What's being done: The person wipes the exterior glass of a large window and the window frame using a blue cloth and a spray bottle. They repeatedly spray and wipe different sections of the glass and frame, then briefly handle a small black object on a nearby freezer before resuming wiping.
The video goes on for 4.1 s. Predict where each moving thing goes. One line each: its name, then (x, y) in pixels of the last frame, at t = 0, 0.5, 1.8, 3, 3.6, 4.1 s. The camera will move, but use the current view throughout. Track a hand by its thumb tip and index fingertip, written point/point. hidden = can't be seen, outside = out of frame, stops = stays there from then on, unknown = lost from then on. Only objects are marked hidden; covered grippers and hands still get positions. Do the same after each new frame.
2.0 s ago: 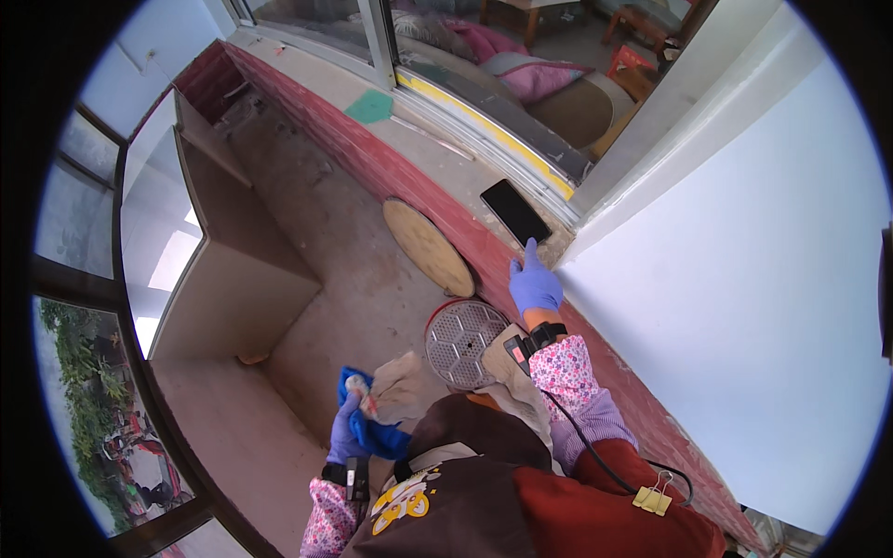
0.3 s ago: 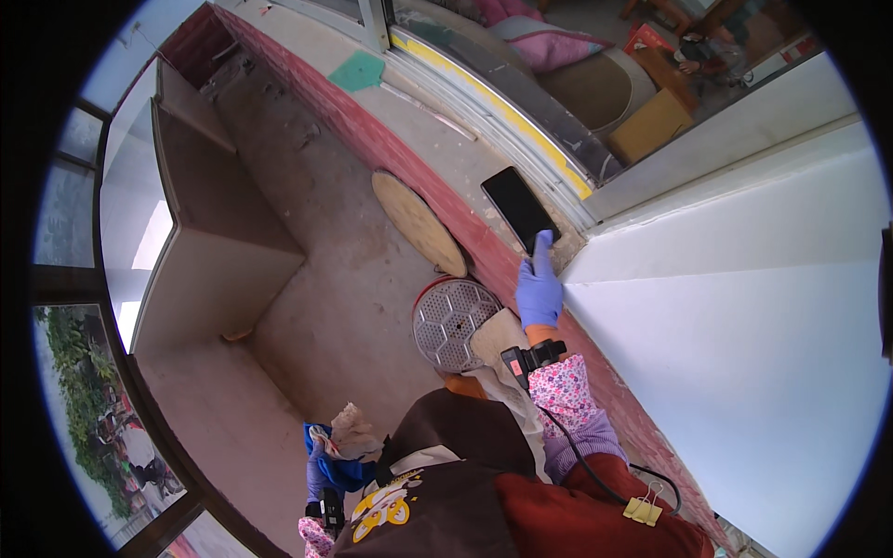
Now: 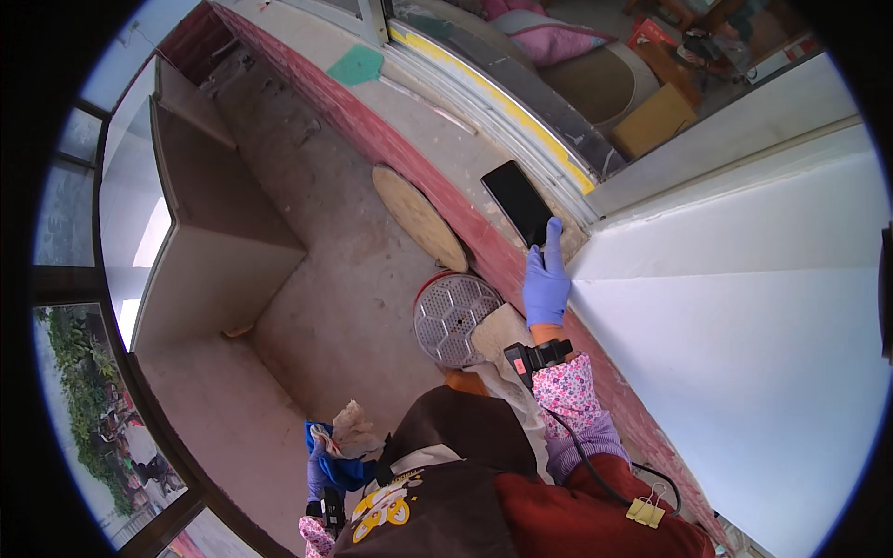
blue cloth: (339, 463) (341, 465) (343, 447) (333, 450) (346, 450) (293, 475)
off-white rag: (349, 431) (352, 432) (358, 418) (362, 423) (366, 417) (304, 448)
left hand: (318, 434)/(338, 426) (321, 435)/(341, 427) (321, 419)/(345, 412) (328, 422)/(347, 421) (333, 418)/(351, 408) (278, 440)/(298, 428)
right hand: (531, 251)/(554, 221) (538, 253)/(564, 225) (532, 265)/(551, 241) (497, 283)/(499, 273) (483, 311)/(482, 299) (447, 351)/(457, 328)

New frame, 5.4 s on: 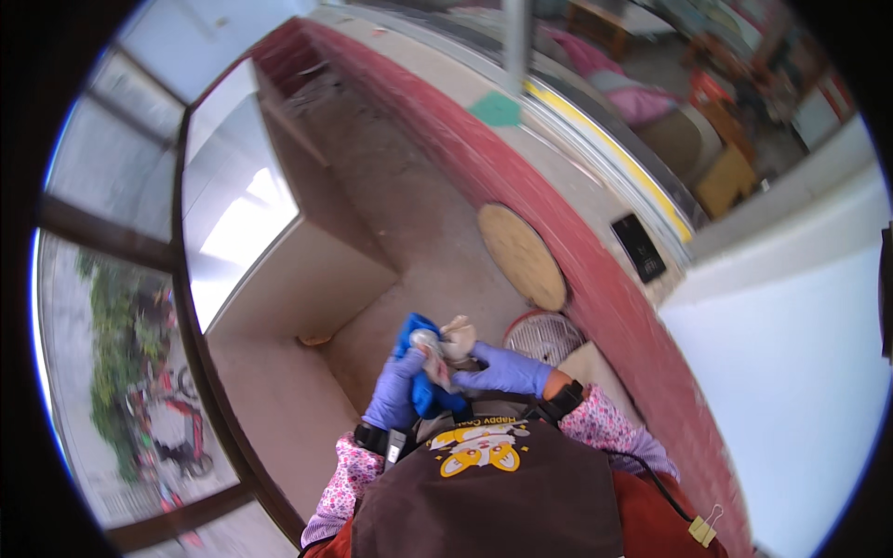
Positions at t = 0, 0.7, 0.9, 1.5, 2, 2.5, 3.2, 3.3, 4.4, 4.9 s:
blue cloth: (421, 365) (482, 361) (530, 357) (586, 330) (584, 202) (572, 179) (539, 308) (552, 315) (593, 130) (593, 199)
off-white rag: (449, 346) (480, 374) (522, 383) (586, 352) (622, 210) (584, 180) (559, 290) (564, 298) (592, 155) (621, 211)
left hand: (422, 350)/(434, 341) (475, 379)/(494, 349) (510, 385)/(544, 347) (569, 350)/(585, 311) (480, 276)/(490, 253) (378, 298)/(385, 287) (471, 286)/(482, 277) (487, 282)/(497, 273) (598, 178)/(596, 163) (571, 199)/(577, 181)
right hand: (458, 379)/(450, 352) (494, 362)/(468, 356) (531, 361)/(513, 349) (590, 335)/(581, 324) (605, 208)/(606, 201) (590, 192)/(593, 187) (556, 316)/(573, 290) (558, 324)/(575, 298) (576, 401)/(612, 387) (582, 396)/(608, 383)

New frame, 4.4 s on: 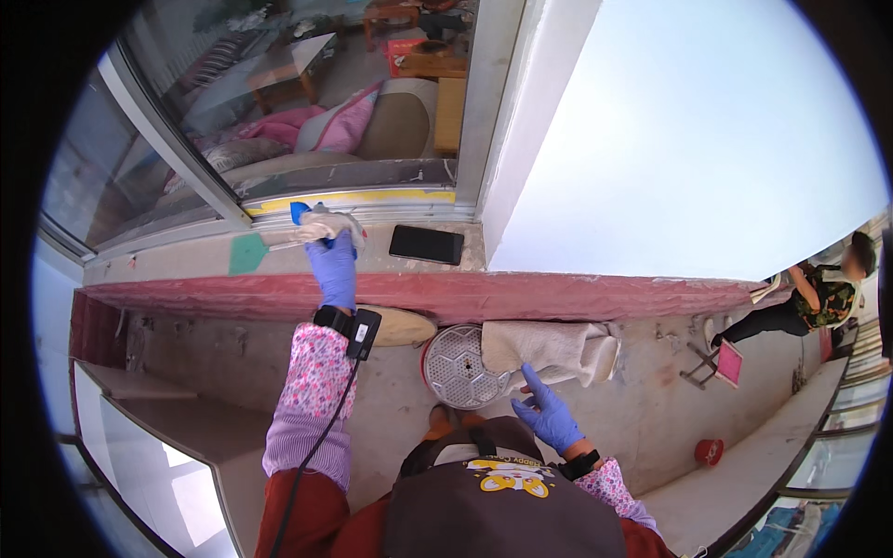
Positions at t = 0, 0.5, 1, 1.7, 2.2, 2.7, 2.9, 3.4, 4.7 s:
blue cloth: (303, 215) (363, 257) (368, 265) stops
off-white rag: (326, 227) (398, 238) stops
small black device: hidden hidden hidden hidden hidden (768, 277) (763, 276) hidden (704, 458)
left hand: (350, 237)/(339, 225) (352, 268)/(344, 248) (356, 481)/(351, 484) (482, 473)/(473, 468) (543, 532)/(544, 535) (629, 510)/(629, 513) (655, 469)/(653, 468) (662, 459)/(658, 459) (709, 474)/(693, 440)
right hand: (514, 407)/(528, 367) (514, 399)/(522, 367) (586, 310)/(589, 270) (807, 241)/(822, 217) (752, 300)/(751, 284) (771, 284)/(777, 272) (763, 281)/(764, 266) (748, 281)/(750, 268) (700, 443)/(694, 459)

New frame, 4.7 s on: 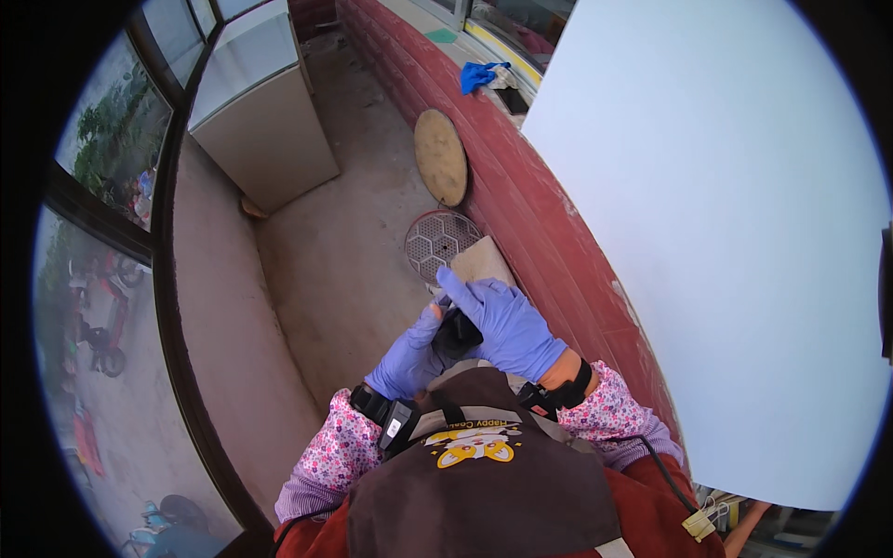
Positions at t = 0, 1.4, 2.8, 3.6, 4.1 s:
blue cloth: (479, 75) (479, 75) (479, 75) (478, 80) (453, 26)
small black device: (455, 332) (295, 97) (217, 100) (222, 91) (222, 91)
left hand: (436, 304)/(474, 290) (292, 123)/(304, 121) (213, 120)/(211, 122) (217, 149)/(212, 149) (263, 132)/(260, 129)
right hand: (474, 337)/(451, 271) (377, 120)/(395, 101) (375, 126)/(385, 124) (495, 100)/(514, 80) (461, 30)/(463, 33)

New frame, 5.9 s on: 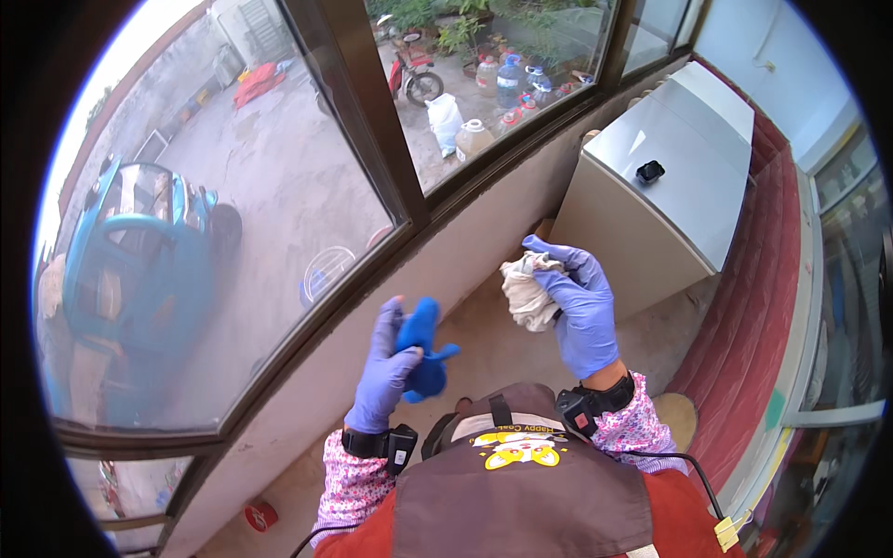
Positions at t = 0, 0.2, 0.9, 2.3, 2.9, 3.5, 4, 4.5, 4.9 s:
blue cloth: (423, 352) (482, 387) (405, 420) (318, 437) (321, 455) (304, 480) (279, 543) (243, 529) (224, 515)
off-white rag: (530, 290) (495, 317) (365, 368) (488, 107) (530, 90) (422, 334) (273, 452) (233, 422) (238, 420)
brown-framed sliding window pane: (209, 230) (209, 230) (209, 230) (215, 293) (248, 267) (160, 351) stops
left hand: (409, 355)/(395, 304) (482, 357)/(470, 321) (404, 391)/(412, 373) (310, 417)/(316, 410) (310, 434)/(316, 428) (296, 463)/(302, 456) (275, 531)/(278, 525) (245, 521)/(249, 518) (227, 503)/(230, 499)
right hand: (553, 266)/(553, 246) (507, 303)/(503, 279) (399, 370)/(391, 354) (457, 114)/(482, 96) (503, 92)/(523, 87) (406, 296)/(414, 316) (282, 446)/(283, 431) (250, 417)/(243, 404) (250, 414)/(254, 411)

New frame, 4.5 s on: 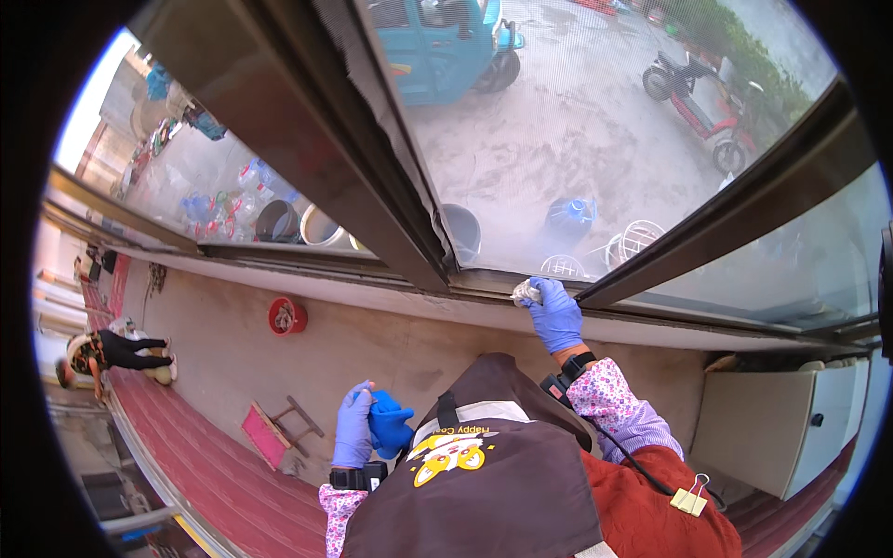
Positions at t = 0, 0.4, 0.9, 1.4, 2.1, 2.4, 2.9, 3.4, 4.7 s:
blue cloth: (389, 423) (366, 382) (329, 365) (337, 369) (346, 369) (343, 374) (344, 378) (356, 373) (334, 388)
off-white rag: (526, 293) (512, 288) (470, 280) (563, 290) (532, 288) (530, 308) (521, 306) (507, 335) (559, 352)
left hand: (365, 390)/(371, 385) (354, 344)/(359, 339) (325, 330)/(333, 329) (335, 336)/(340, 334) (343, 335)/(350, 335) (340, 340)/(345, 340) (341, 346)/(347, 344) (355, 342)/(361, 339) (328, 355)/(335, 354)
right hand: (528, 298)/(537, 278) (508, 284)/(517, 287) (469, 286)/(473, 284) (552, 290)/(558, 286) (537, 285)/(539, 288) (487, 280)/(490, 280) (477, 279)/(477, 284) (530, 309)/(529, 312) (567, 314)/(569, 314)

